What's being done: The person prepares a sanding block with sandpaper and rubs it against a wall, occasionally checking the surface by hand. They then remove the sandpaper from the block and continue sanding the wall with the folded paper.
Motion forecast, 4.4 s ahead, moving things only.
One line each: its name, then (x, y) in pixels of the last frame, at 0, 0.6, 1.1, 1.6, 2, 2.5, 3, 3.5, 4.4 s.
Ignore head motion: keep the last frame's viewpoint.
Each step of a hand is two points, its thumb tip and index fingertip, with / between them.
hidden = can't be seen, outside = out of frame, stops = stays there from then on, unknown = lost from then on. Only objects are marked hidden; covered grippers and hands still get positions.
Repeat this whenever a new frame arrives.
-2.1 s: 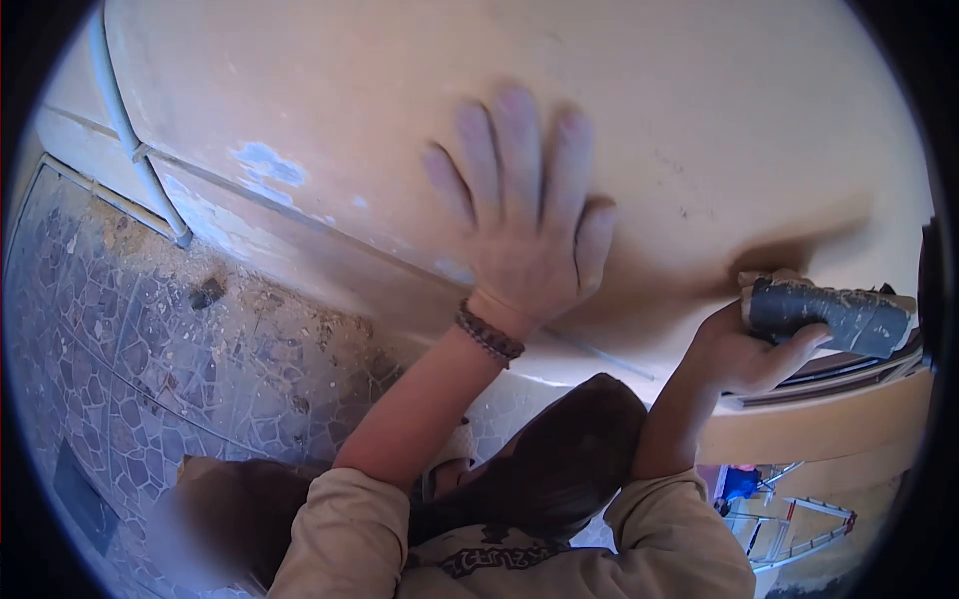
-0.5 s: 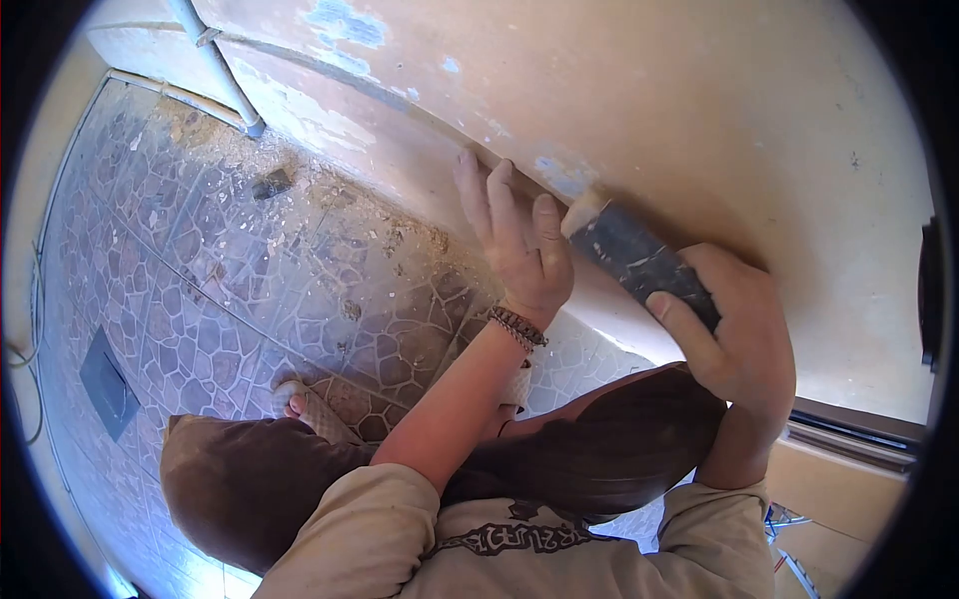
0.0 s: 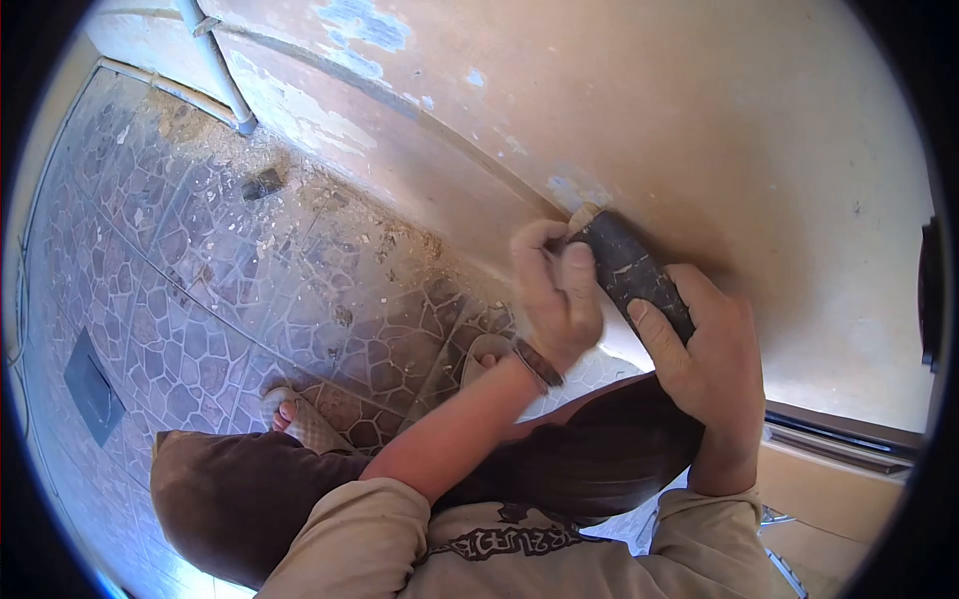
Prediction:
wooden sanding block wrapped in dark sandpaper: (632, 277) (604, 264) (625, 275) (566, 214) (483, 191) (408, 196) (373, 184) (345, 150) (335, 141)
left hand: (571, 249)/(558, 226) (552, 228)/(579, 229) (572, 232)/(625, 255) (523, 183)/(588, 202) (391, 162)/(441, 147) (391, 178)/(395, 185) (361, 165)/(324, 164) (321, 127)/(329, 146) (325, 121)/(321, 138)
right hand: (647, 307)/(666, 298) (621, 289)/(641, 291) (634, 299)/(652, 306) (590, 257)/(608, 244) (542, 272)/(567, 226) (574, 71)/(595, 30) (577, 15)/outside (589, 31)/(604, 6) (572, 14)/outside

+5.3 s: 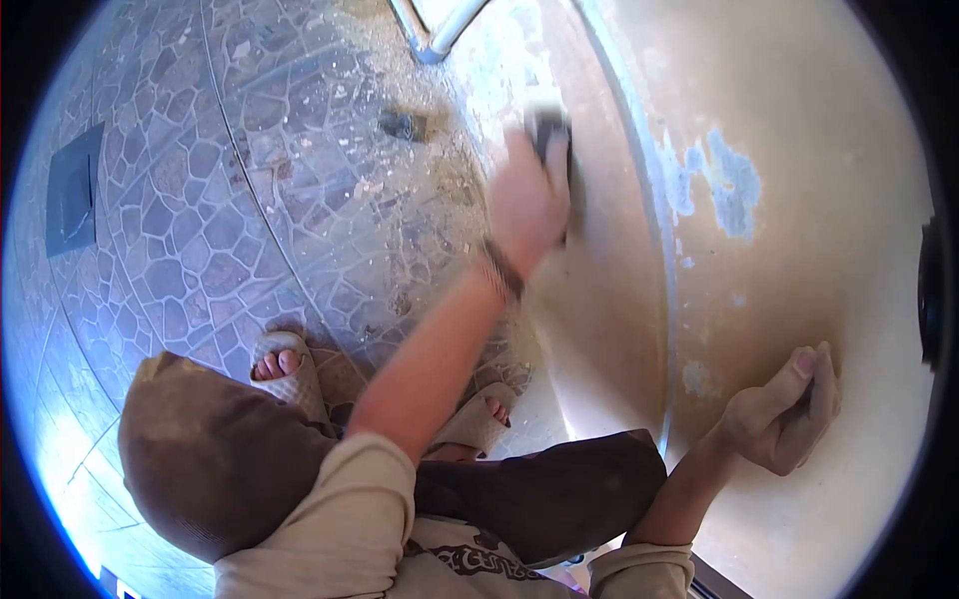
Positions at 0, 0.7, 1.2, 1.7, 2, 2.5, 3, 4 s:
wooden sanding block wrapped in dark sandpaper: (550, 168) (563, 178) (555, 157) (528, 109) (539, 187) (536, 169) (522, 117) (531, 82)
left hand: (563, 139)/(533, 147) (570, 138)/(538, 136) (562, 124)/(529, 128) (536, 65)/(503, 77) (549, 144)/(519, 151) (547, 127)/(515, 138) (524, 62)/(494, 75) (520, 37)/(495, 54)
right hand: (811, 350)/(825, 344) (811, 349)/(825, 345) (809, 345)/(823, 341) (805, 347)/(817, 340) (805, 340)/(819, 337) (802, 339)/(816, 334) (800, 337)/(814, 333) (733, 325)/(746, 311)

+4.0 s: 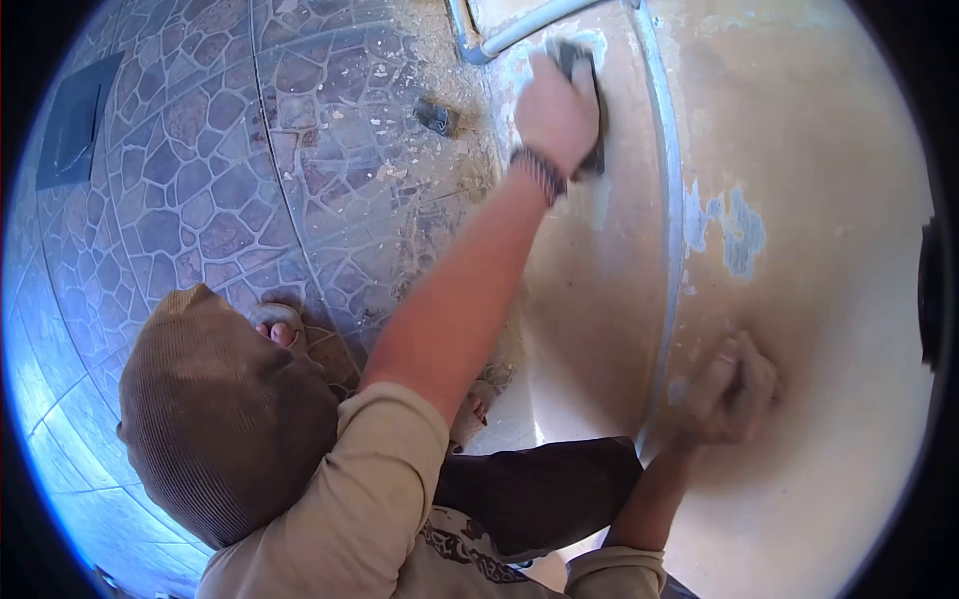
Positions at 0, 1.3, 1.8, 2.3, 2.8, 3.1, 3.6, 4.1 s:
wooden sanding block wrapped in dark sandpaper: (581, 108) (566, 182) (544, 208) (552, 214) (572, 272) (576, 288) (584, 295) (578, 272)
left hand: (584, 65)/(553, 73) (543, 138)/(570, 156) (516, 161)/(547, 176) (578, 185)/(548, 195) (578, 234)/(567, 246) (584, 256)/(567, 257) (596, 276)/(577, 273) (578, 229)/(562, 234)
right hand: (726, 346)/(738, 336) (562, 216)/(560, 227) (537, 238)/(545, 249) (541, 260)/(561, 243) (556, 319)/(563, 308) (572, 327)/(563, 320) (531, 405)/(546, 386) (549, 441)/(562, 400)

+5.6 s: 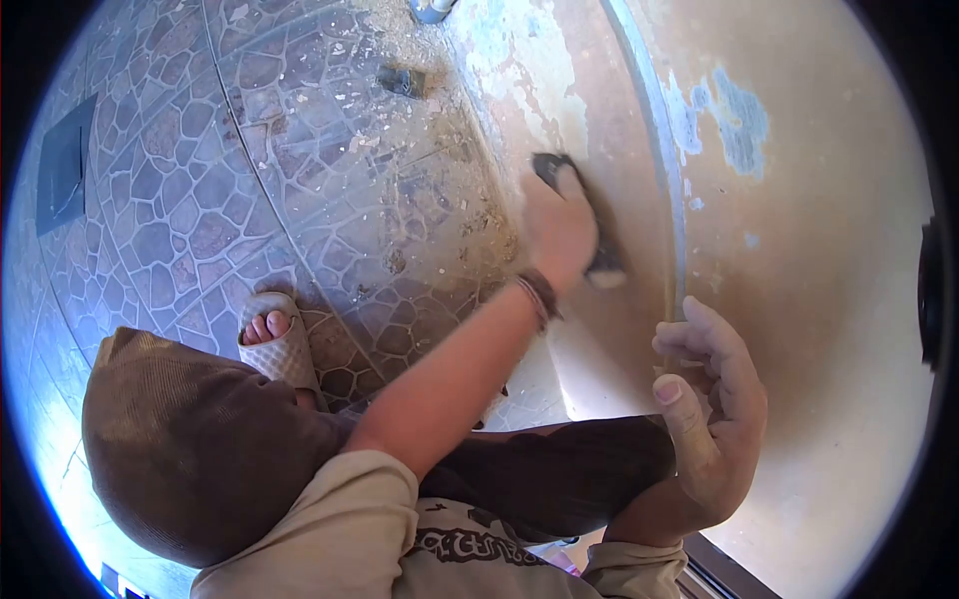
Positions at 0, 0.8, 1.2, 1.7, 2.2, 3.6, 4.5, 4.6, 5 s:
wooden sanding block wrapped in dark sandpaper: (581, 217) (576, 211) (534, 166) (566, 212) (564, 242) (536, 260) (548, 219) (513, 159) (556, 208)
left hand: (562, 166)/(543, 177) (548, 153)/(546, 166) (528, 117)/(541, 144) (547, 159)/(536, 170) (551, 199)/(538, 205) (538, 224)/(524, 231) (550, 174)/(533, 183) (507, 113)/(493, 130) (559, 168)/(543, 184)
right hand: (665, 380)/(694, 310) (657, 376)/(684, 317) (631, 410)/(670, 345) (664, 426)/(701, 371) (674, 451)/(714, 391) (644, 360)/(675, 294) (612, 336)/(639, 270) (601, 332)/(627, 267) (592, 320)/(618, 257)

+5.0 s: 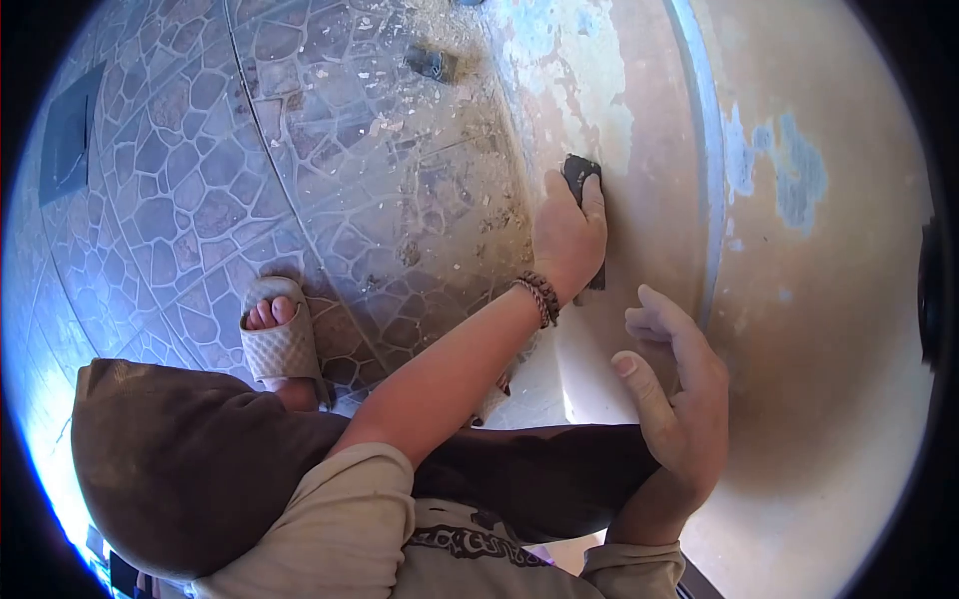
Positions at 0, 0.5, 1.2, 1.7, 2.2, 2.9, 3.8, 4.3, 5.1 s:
wooden sanding block wrapped in dark sandpaper: (586, 220) (571, 244) (590, 154) (600, 184) (576, 135) (594, 147) (582, 117) (572, 83) (585, 49)
left hand: (594, 179)/(575, 192) (563, 191)/(561, 207) (578, 117)/(575, 135) (577, 134)/(572, 149) (564, 93)/(569, 115) (574, 106)/(572, 128) (581, 88)/(576, 111) (565, 47)/(556, 70) (576, 6)/(570, 34)
right hand: (617, 357)/(651, 294) (604, 279)/(582, 293) (641, 192)/(619, 210) (634, 212)/(609, 218) (623, 158)/(605, 175) (638, 184)/(624, 208) (614, 111)/(584, 136) (618, 97)/(595, 112) (633, 78)/(614, 110)

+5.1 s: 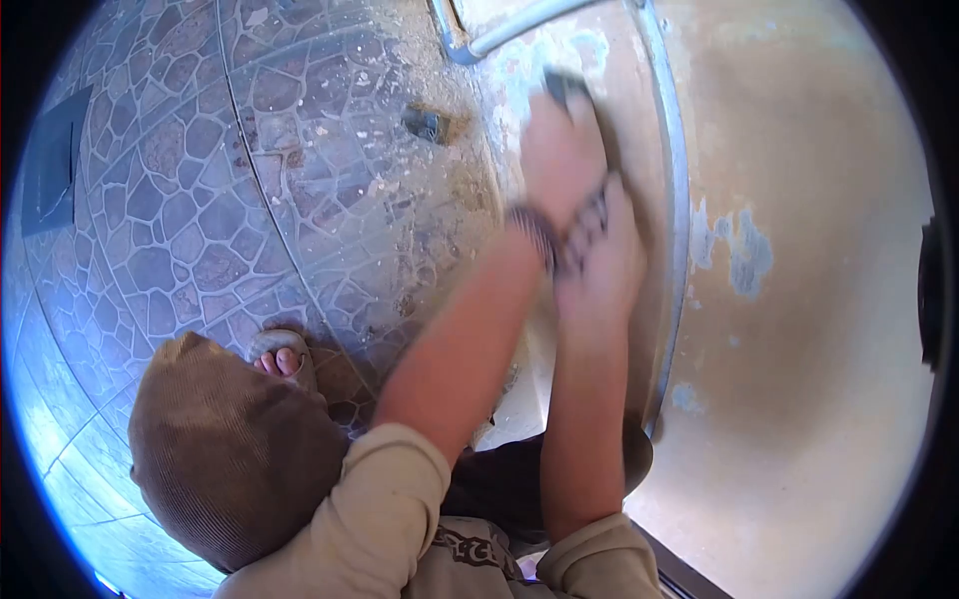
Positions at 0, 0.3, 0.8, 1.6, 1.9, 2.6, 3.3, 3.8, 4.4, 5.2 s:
wooden sanding block wrapped in dark sandpaper: (581, 142) (550, 130) (501, 117) (537, 141) (553, 203) (568, 196) (526, 121) (559, 158) (540, 140) (574, 180)
left hand: (575, 96)/(564, 117) (534, 92)/(532, 111) (491, 86)/(491, 103) (531, 108)/(527, 127) (542, 168)/(540, 185) (561, 156)/(545, 168) (516, 84)/(508, 102) (546, 117)/(534, 134) (533, 106)/(528, 127) (562, 141)/(550, 162)
right hand: (621, 177)/(603, 206) (592, 149)/(581, 174) (533, 127)/(519, 143) (581, 185)/(558, 176) (589, 227)/(573, 230) (608, 240)/(582, 239) (557, 149)/(538, 145) (589, 194)/(568, 190) (571, 174)/(552, 194) (597, 227)/(584, 249)

